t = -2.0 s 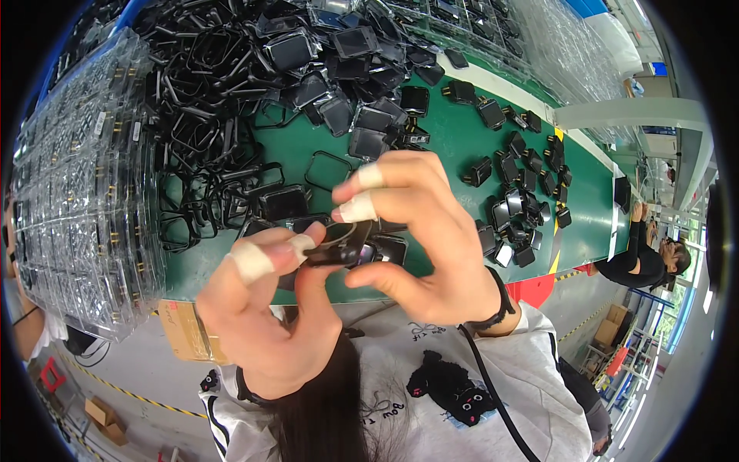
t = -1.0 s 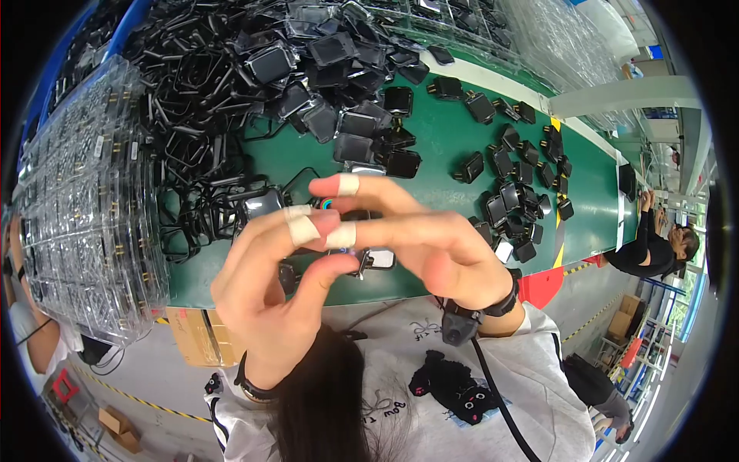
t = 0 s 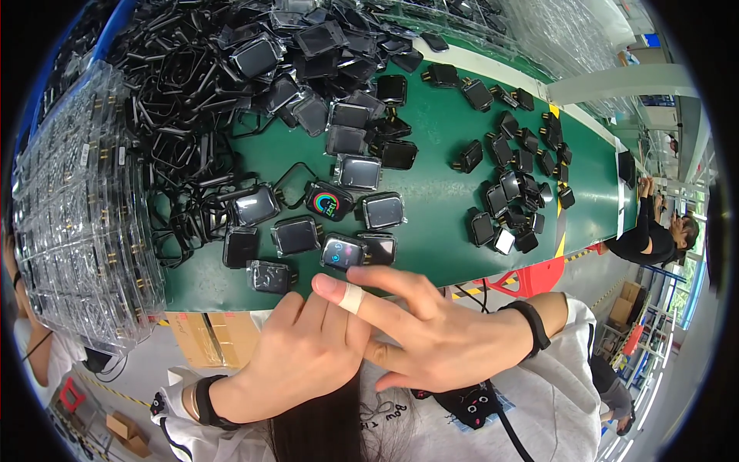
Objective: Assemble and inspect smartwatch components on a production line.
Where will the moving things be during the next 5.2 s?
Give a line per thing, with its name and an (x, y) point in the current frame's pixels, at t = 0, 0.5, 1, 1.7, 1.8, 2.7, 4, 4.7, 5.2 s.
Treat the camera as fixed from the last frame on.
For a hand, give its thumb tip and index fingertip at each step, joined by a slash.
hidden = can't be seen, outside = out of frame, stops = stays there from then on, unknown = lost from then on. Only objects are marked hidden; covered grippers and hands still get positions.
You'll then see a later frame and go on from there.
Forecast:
black smartwatch body: (328, 202) (328, 202) (328, 202) (322, 199) (323, 210) (314, 302) (330, 296) (327, 297) (336, 328)
left hand: (341, 324)/(337, 315) (349, 313)/(328, 331) (331, 313)/(310, 318) (283, 235)/(264, 207) (297, 235)/(276, 207) (319, 297)/(299, 296) (336, 327)/(310, 317) (301, 295)/(300, 283) (329, 320)/(310, 304)
right hand: (394, 363)/(361, 350) (378, 336)/(340, 348) (347, 310)/(319, 315) (341, 213)/(313, 153) (334, 216)/(313, 161) (340, 302)/(341, 284) (358, 290)/(355, 277) (373, 310)/(347, 254) (363, 325)/(363, 292)

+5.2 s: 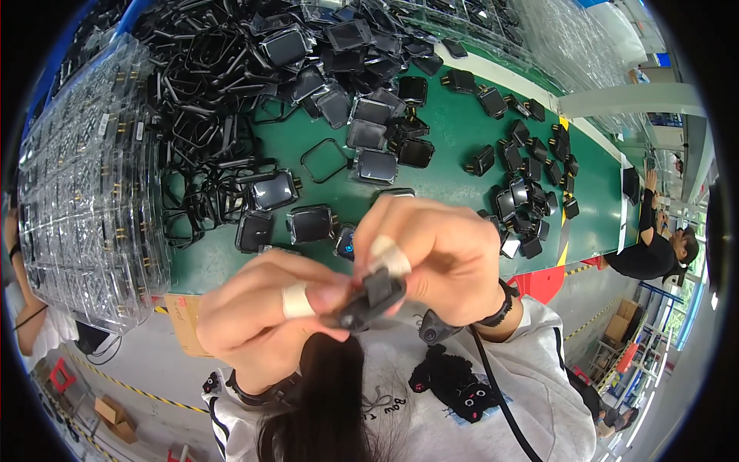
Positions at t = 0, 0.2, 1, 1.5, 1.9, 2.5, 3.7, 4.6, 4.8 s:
black smartwatch body: (364, 304) (359, 320) hidden hidden (320, 300) (364, 311) (311, 293) stops
left hand: (345, 305)/(330, 285) (334, 305)/(328, 302) (394, 359)/(362, 308) (344, 337)/(309, 291) (329, 301)/(286, 281) (373, 305)/(339, 307) (331, 279)/(270, 254) (362, 300)/(270, 266) (367, 311)/(268, 265)
right hand: (381, 309)/(382, 277) (383, 330)/(386, 300) (366, 381)/(368, 371) (324, 343)/(333, 337) (337, 325)/(351, 291) (371, 318)/(392, 325) (326, 272)/(314, 256) (331, 268)/(315, 248) (329, 267)/(314, 248)

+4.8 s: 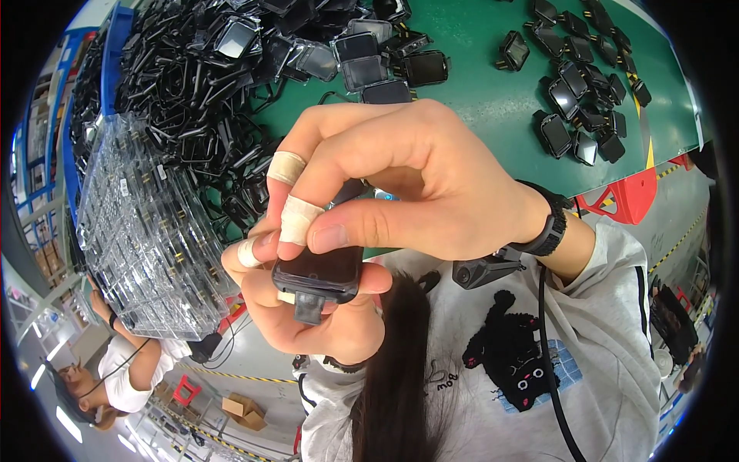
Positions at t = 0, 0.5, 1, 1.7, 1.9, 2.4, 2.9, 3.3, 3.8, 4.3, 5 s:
black smartwatch body: (318, 271) (293, 278) (356, 294) (403, 275) (418, 270) (421, 306) (405, 261) (408, 281) (426, 328) (461, 232) hidden
left hand: (388, 276)/(275, 250) (233, 319)/(259, 223) (332, 327)/(329, 251) (409, 267)/(369, 269) (424, 260)/(394, 262) (400, 289)/(392, 289) (396, 306)/(352, 264) (399, 277)/(392, 262) (438, 304)/(426, 293) (472, 236)/(457, 215) (431, 164)/(377, 107)
right hand: (316, 240)/(303, 222) (353, 269)/(329, 263) (380, 305)/(381, 288) (429, 269)/(423, 248) (441, 264)/(434, 241) (434, 298)/(431, 280) (419, 283)/(427, 277) (411, 300)/(405, 252) (401, 312)/(388, 295) (463, 264)/(446, 191) (435, 94)/(398, 69)

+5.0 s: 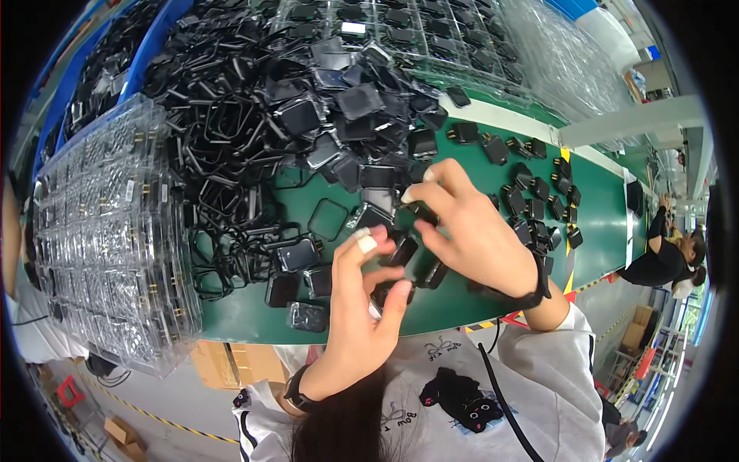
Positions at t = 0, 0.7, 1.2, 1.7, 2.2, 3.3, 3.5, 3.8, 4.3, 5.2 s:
black smartwatch body: (373, 221) (282, 251) (272, 250) (309, 241) (308, 232) (254, 268) (266, 276) (276, 273) (325, 285) (377, 290)
black rectangular bezel frame: (328, 219) (328, 219) (333, 219) (311, 239) (307, 233) (255, 268) (267, 276) (277, 273) (326, 284) (373, 290)
clear protective watch cover: hidden hidden hidden hidden hidden (319, 262) (326, 291) (307, 311) (322, 289) (385, 291)
left hand: (410, 285)/(388, 234) (261, 262)/(264, 233) (275, 271)/(244, 232) (309, 257)/(290, 214) (297, 248)/(284, 207) (229, 295)/(221, 246) (241, 306)/(229, 250) (271, 308)/(239, 251) (342, 315)/(305, 248) (383, 296)/(366, 281)
right hand: (426, 232)/(410, 206) (344, 245)/(336, 230) (351, 231)/(344, 218) (324, 238)/(315, 226) (311, 224)/(304, 205) (349, 261)/(351, 278) (349, 292)/(355, 317) (337, 294)/(330, 314) (349, 286)/(338, 264) (390, 306)/(396, 275)

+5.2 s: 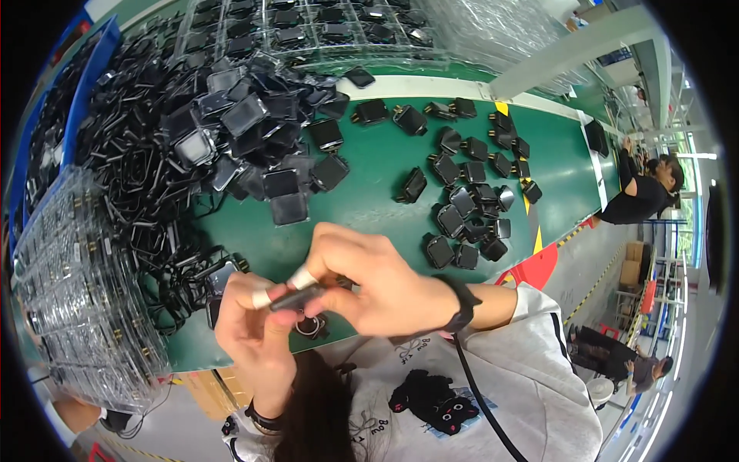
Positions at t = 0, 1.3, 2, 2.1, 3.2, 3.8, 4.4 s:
black smartwatch body: (297, 298) (275, 273) stops
black smartwatch body: hidden (192, 283) (268, 301) (237, 283) (248, 283) (272, 288) (285, 288)
clear protective watch cover: (281, 182) (281, 182) (281, 182) (280, 185) (279, 297) (269, 289) (283, 289)
left hand: (291, 304)/(278, 292) (192, 297)/(183, 268) (266, 312)/(251, 269) (243, 299)/(230, 264) (267, 308)/(230, 264) (291, 311)/(255, 256) (298, 300)/(269, 270)
right hand: (311, 311)/(303, 280) (234, 233)/(227, 223) (290, 263)/(271, 239) (292, 210)/(270, 188) (319, 301)/(315, 306) (288, 281)/(261, 260) (302, 285)/(293, 268)

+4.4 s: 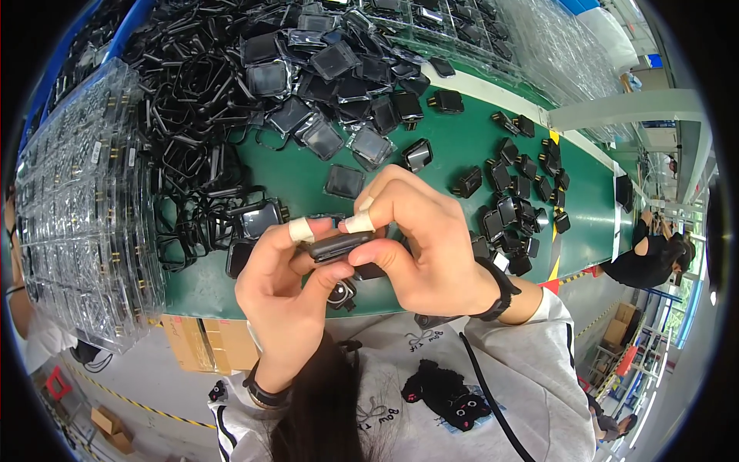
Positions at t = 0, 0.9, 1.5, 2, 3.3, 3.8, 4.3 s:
black smartwatch body: (341, 245) (367, 255) (414, 214) hidden (398, 187) stops
black smartwatch body: hidden hidden hidden (237, 230) (307, 275) (293, 258) (278, 238)
clear protective watch cover: (341, 245) (369, 255) (417, 214) hidden hidden hidden hidden
clear protective watch cover: (344, 181) (344, 181) (344, 181) (344, 181) (344, 181) (338, 173) (313, 277)
left hand: (346, 262)/(325, 221) (344, 262)/(317, 225) (408, 229)/(400, 194) (240, 248)/(223, 197) (303, 290)/(296, 241) unknown
right hand: (355, 247)/(357, 226) (363, 279)/(366, 243) (476, 197)/(479, 167) (311, 196)/(310, 179) (327, 258)/(321, 236) (352, 184)/(336, 169) (343, 269)/(336, 271)

